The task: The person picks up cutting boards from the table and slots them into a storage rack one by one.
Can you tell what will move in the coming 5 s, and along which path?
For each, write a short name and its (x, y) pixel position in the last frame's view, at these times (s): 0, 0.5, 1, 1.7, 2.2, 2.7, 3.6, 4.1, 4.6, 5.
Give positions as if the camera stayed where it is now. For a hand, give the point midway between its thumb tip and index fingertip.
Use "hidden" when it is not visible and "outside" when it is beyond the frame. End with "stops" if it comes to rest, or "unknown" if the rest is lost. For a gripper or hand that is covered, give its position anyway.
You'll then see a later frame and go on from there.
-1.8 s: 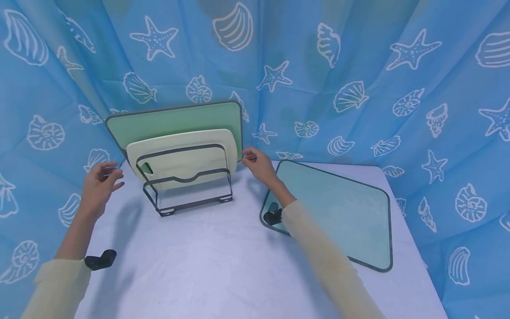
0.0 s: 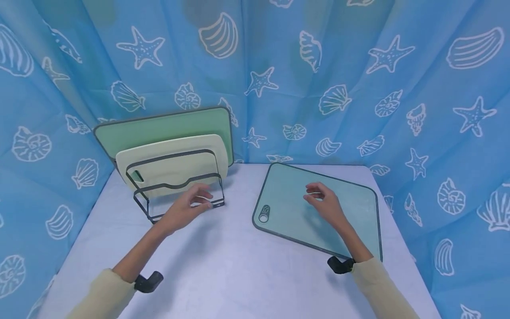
left hand: (218, 196) (238, 202) (247, 203) (255, 202) (260, 198) (264, 193) (270, 190) (272, 190) (264, 193) (265, 190)
right hand: (306, 190) (320, 201) (340, 208) (363, 219) (371, 223) stops

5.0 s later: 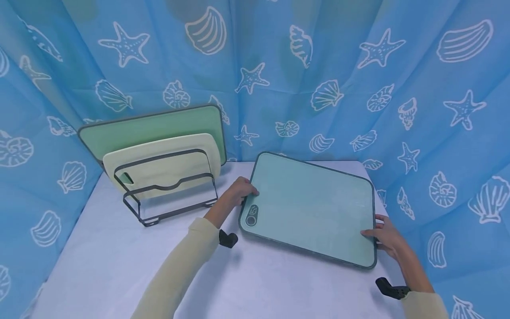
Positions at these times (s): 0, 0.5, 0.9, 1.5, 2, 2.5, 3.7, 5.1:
light blue cutting board with dark rim: (309, 207) (310, 206) (309, 205) (307, 204) (296, 207) (286, 204) (242, 179) (180, 146)
left hand: (258, 188) (256, 181) (253, 180) (245, 181) (229, 185) (213, 184) (159, 174) (93, 153)
right hand: (368, 220) (372, 218) (372, 214) (377, 210) (372, 207) (368, 201) (330, 165) (285, 130)

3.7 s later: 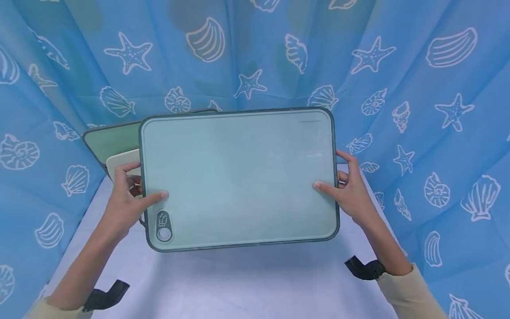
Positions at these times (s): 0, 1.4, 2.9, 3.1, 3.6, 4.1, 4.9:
light blue cutting board with dark rim: (241, 180) (181, 148) (147, 124) (146, 125) (145, 128) (144, 134) (147, 144)
left hand: (161, 175) (98, 155) (73, 135) (72, 134) (79, 141) (80, 146) (86, 157)
right hand: (325, 166) (281, 132) (249, 110) (247, 111) (243, 117) (239, 121) (237, 130)

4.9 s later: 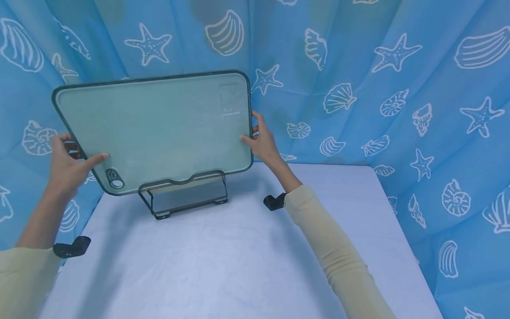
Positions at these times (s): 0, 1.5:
light blue cutting board with dark rim: (163, 135) (171, 159)
left hand: (105, 145) (117, 167)
right hand: (250, 125) (249, 149)

